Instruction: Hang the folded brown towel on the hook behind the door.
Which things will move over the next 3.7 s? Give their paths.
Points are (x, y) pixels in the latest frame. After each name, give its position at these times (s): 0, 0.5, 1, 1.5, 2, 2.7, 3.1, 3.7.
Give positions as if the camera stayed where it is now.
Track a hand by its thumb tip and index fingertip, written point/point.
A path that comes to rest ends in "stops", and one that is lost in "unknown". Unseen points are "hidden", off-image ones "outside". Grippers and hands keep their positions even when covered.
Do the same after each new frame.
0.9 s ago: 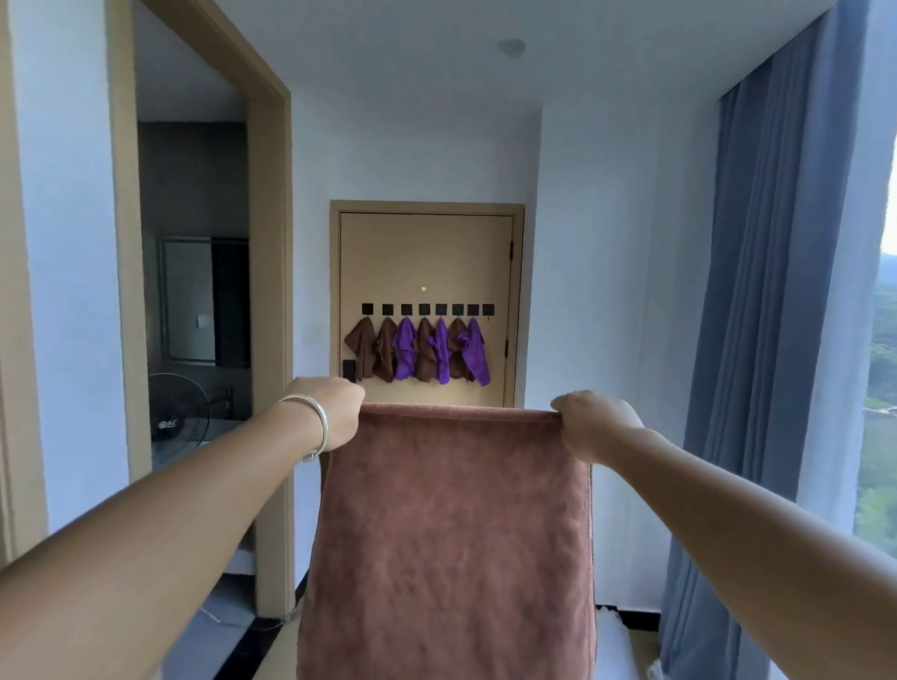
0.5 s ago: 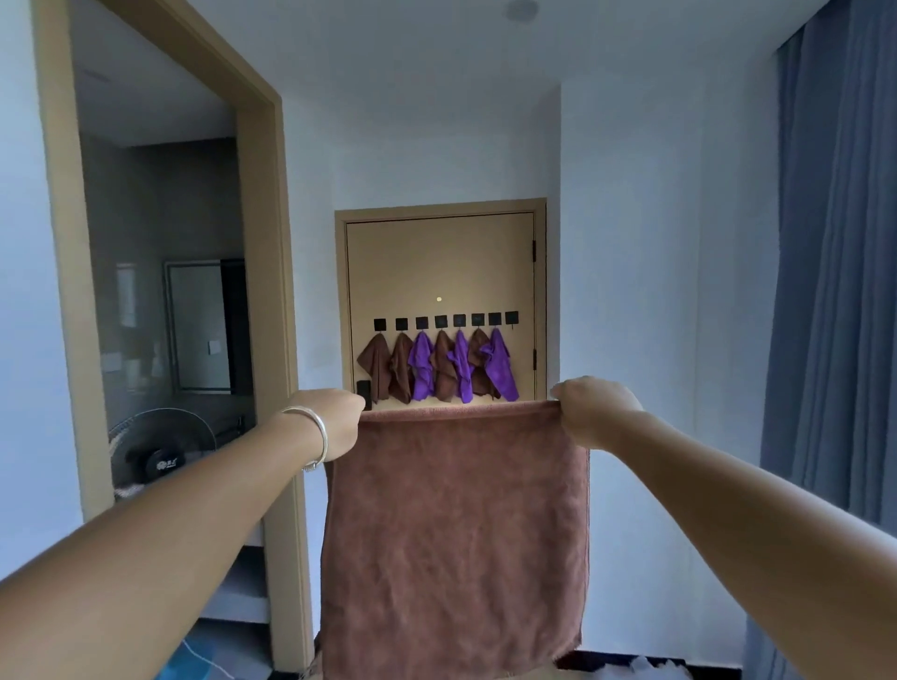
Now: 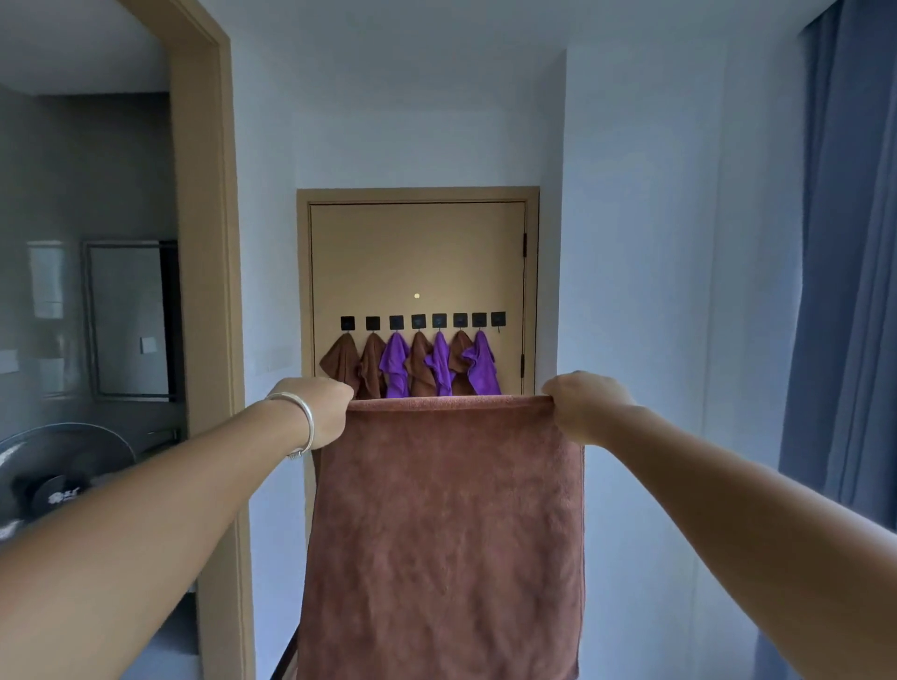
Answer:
folded brown towel: (446, 540) (416, 451) (441, 421) (447, 398) (454, 380) (489, 370) (491, 361) (497, 360)
left hand: (325, 402)/(336, 413) (346, 368)/(352, 376) (381, 356)/(385, 363) (403, 349)/(405, 354) (420, 339)/(427, 344) (464, 340)/(474, 336) (470, 329)/(484, 323) (474, 327)/(480, 324)
right hand: (556, 400)/(553, 411) (505, 374)/(499, 380) (499, 361)/(498, 365) (497, 351)/(496, 354) (500, 343)/(497, 347) (528, 329)/(520, 331) (528, 326)/(514, 314) (520, 329)/(514, 320)

